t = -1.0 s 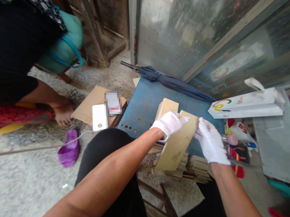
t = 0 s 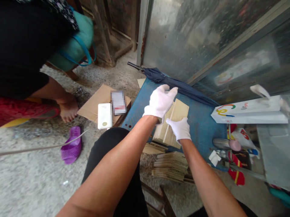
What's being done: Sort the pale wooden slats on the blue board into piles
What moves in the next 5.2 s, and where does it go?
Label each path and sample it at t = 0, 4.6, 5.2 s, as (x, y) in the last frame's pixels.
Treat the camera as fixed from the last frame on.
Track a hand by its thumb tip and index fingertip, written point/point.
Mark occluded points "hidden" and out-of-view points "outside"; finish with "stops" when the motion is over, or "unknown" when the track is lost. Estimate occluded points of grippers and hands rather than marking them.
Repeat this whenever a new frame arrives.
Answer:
pale wooden slat: (176, 123) (169, 121) hidden
pale wooden slat: hidden (179, 133) (173, 121)
right hand: (167, 120)/(182, 119) (166, 134)/(182, 126) (165, 119)/(179, 118)

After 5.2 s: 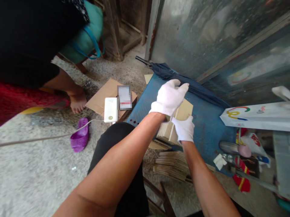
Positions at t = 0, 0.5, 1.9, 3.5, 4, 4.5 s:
left hand: (188, 83)/(183, 85) (190, 83)/(185, 85) (192, 91)/(187, 92) (199, 116)/(188, 113) unknown
right hand: (171, 117)/(186, 117) (169, 115)/(188, 115) (164, 151)/(165, 146) unknown

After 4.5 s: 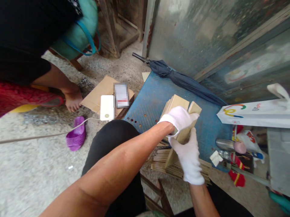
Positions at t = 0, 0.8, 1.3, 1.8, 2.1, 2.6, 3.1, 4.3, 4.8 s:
pale wooden slat: (183, 136) (174, 119) (173, 121) (173, 127) stops
pale wooden slat: hidden hidden hidden hidden hidden hidden (153, 154) hidden (185, 132)
left hand: (197, 114)/(188, 120) (190, 88)/(183, 88) (190, 90)/(184, 91) (190, 91)/(186, 94) (191, 93)/(186, 93) (192, 95)/(185, 94) (192, 97)/(187, 93) unknown
right hand: (169, 134)/(186, 126) (168, 113)/(186, 113) (172, 114)/(184, 114) (165, 153)/(166, 149) (163, 151)/(164, 143) (162, 150)/(164, 142) (155, 161)/(155, 158) (203, 125)/(205, 123) (172, 132)/(186, 128)

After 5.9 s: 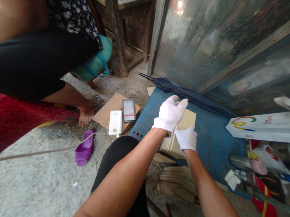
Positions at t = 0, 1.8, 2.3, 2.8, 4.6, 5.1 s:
pale wooden slat: (183, 130) hidden (186, 135) (194, 138) stops
pale wooden slat: hidden hidden hidden hidden (196, 173) (196, 144)

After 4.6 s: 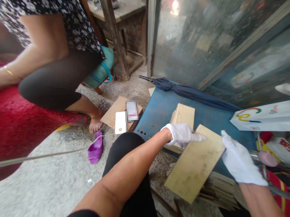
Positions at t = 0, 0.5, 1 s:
pale wooden slat: (196, 163) (196, 137) (193, 129)
right hand: (220, 134)/(216, 134) (188, 135)/(203, 131) (181, 127)/(193, 125)

